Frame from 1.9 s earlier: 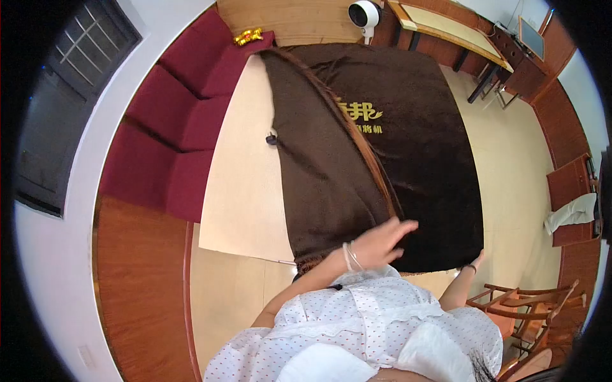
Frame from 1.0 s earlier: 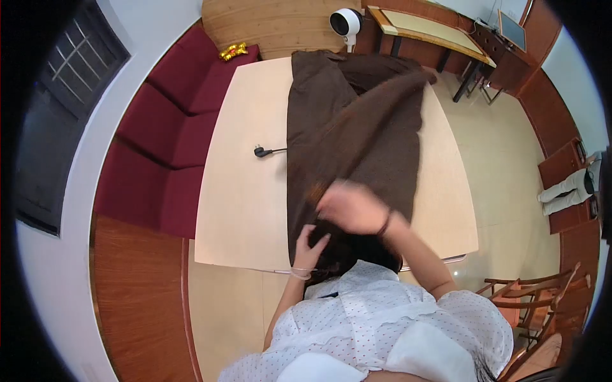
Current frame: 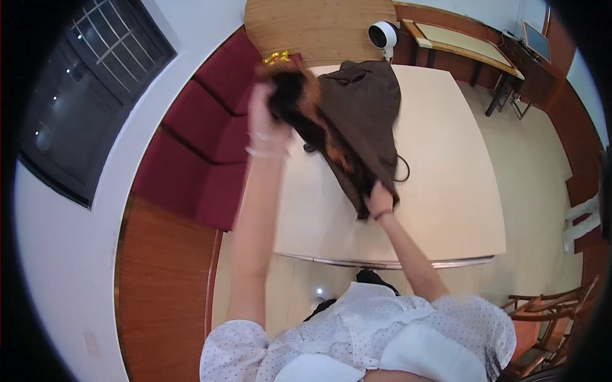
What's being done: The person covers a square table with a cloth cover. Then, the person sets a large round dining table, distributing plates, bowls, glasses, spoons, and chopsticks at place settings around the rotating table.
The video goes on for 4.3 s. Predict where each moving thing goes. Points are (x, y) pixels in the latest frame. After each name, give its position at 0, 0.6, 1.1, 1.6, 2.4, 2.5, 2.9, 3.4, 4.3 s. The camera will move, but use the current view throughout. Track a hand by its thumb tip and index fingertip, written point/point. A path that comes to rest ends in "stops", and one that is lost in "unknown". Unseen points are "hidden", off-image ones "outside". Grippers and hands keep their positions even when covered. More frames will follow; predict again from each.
dark brown fringed table cover: (352, 124) (129, 335) outside outside (171, 374) (169, 377) (173, 369) (187, 372) outside
right hand: (365, 193)/(379, 172) (99, 292)/(91, 280) (134, 356)/(133, 350) unknown

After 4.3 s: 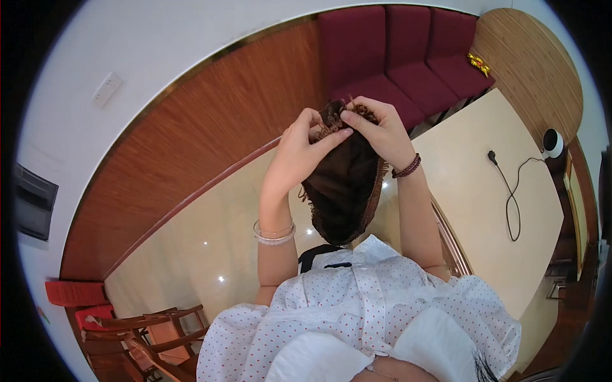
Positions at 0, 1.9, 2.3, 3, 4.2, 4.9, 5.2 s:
dark brown fringed table cover: (342, 181) (530, 79) (503, 182) (489, 210) (513, 189) (480, 206) (481, 209)

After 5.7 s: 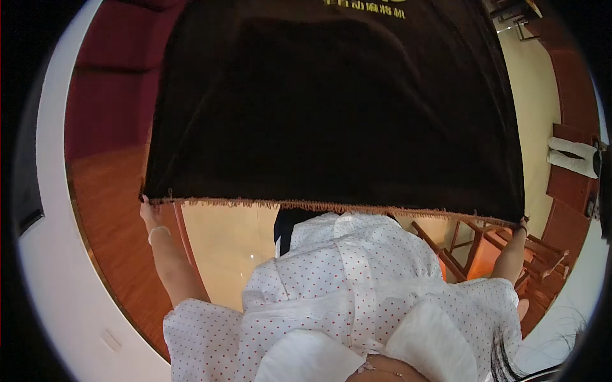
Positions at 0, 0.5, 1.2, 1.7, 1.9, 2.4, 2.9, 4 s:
dark brown fringed table cover: (339, 91) (350, 53) (357, 45) (348, 27) (348, 27) (348, 27) (340, 15) (351, 6)
left hand: (144, 193)/(150, 192) (176, 149)/(163, 155) (446, 140)/(436, 122) (445, 133)/(438, 114) (473, 122)/(468, 108) (527, 24)/(525, 16) outside outside
right hand: (521, 213)/(515, 221) (500, 166)/(507, 173) (513, 116)/(518, 99) (505, 74)/(505, 58) (528, 69)/(524, 62) (521, 7)/(518, 6) outside outside

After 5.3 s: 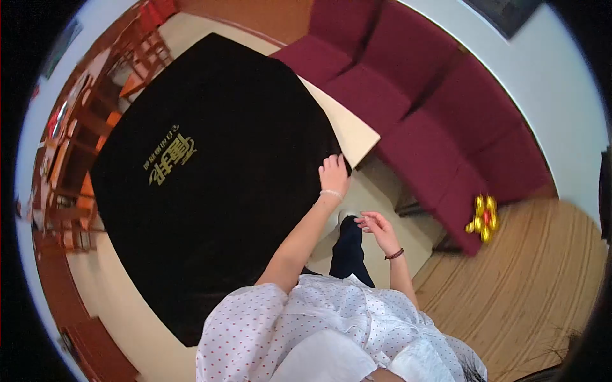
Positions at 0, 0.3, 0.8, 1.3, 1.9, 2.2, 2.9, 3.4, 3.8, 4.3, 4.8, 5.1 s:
dark brown fringed table cover: (210, 172) (209, 171) (202, 173) (208, 169) (215, 172) (222, 177) (214, 181) (208, 185) (210, 179) (213, 166) stops
left hand: (352, 177)/(343, 160) (351, 160)/(345, 159) (318, 154)/(320, 152) (319, 174)/(321, 176) (260, 268)/(272, 270) (281, 272)/(283, 272) (282, 324)/(283, 322) (189, 349)/(198, 344) (200, 343)/(203, 343) (158, 354)/(161, 352) (158, 357)/(159, 359) (99, 281)/(100, 281)
right hand: (367, 218)/(362, 214) (368, 148)/(363, 149) (327, 143)/(322, 145) (342, 105)/(338, 106) (360, 128)/(360, 116) (393, 132)/(393, 133) (375, 123)/(373, 131) (310, 173)/(317, 158) (269, 213)/(275, 194) (219, 275)/(224, 262) (150, 296)/(150, 288) (154, 300)/(160, 300)

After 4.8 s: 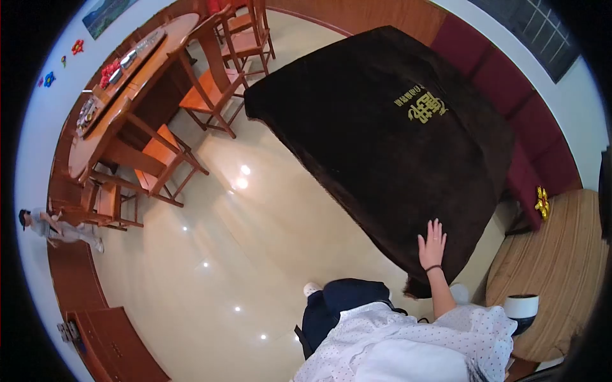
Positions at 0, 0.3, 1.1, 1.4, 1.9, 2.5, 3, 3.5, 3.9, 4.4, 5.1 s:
dark brown fringed table cover: (392, 134) (392, 134) (342, 67) (339, 63) (406, 144) (406, 144) (406, 144) (406, 65) (405, 79) (406, 118) (401, 120)
left hand: (299, 362)/(302, 365) (202, 257)/(202, 256) (247, 102)/(249, 103) (240, 106)/(242, 109) (263, 77)/(265, 80) (279, 46)/(279, 49) (348, 22)/(351, 23) (393, 28)/(393, 33) stops
right hand: (423, 235)/(433, 221) (424, 242)/(437, 236) (257, 82)/(270, 74) (253, 81)/(266, 75) (250, 71)/(256, 68) (330, 30)/(339, 27) (342, 28)/(353, 28) (350, 65)/(351, 69) (316, 75)/(311, 79) (283, 93)/(271, 100) (271, 111)/(252, 117)

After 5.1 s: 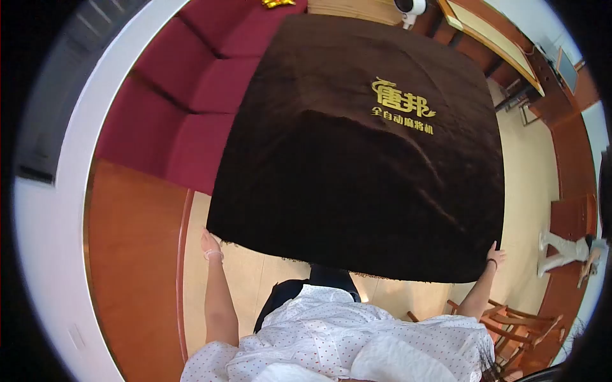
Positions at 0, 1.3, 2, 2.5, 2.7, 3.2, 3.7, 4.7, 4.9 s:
dark brown fringed table cover: (368, 143) (489, 259) (489, 259) (489, 259) (489, 259) (489, 259) hidden hidden hidden
left hand: (204, 227)/(210, 228) outside outside outside outside outside outside outside outside
right hand: (492, 241)/(502, 247) (282, 327)/(280, 322) outside outside outside outside outside outside outside

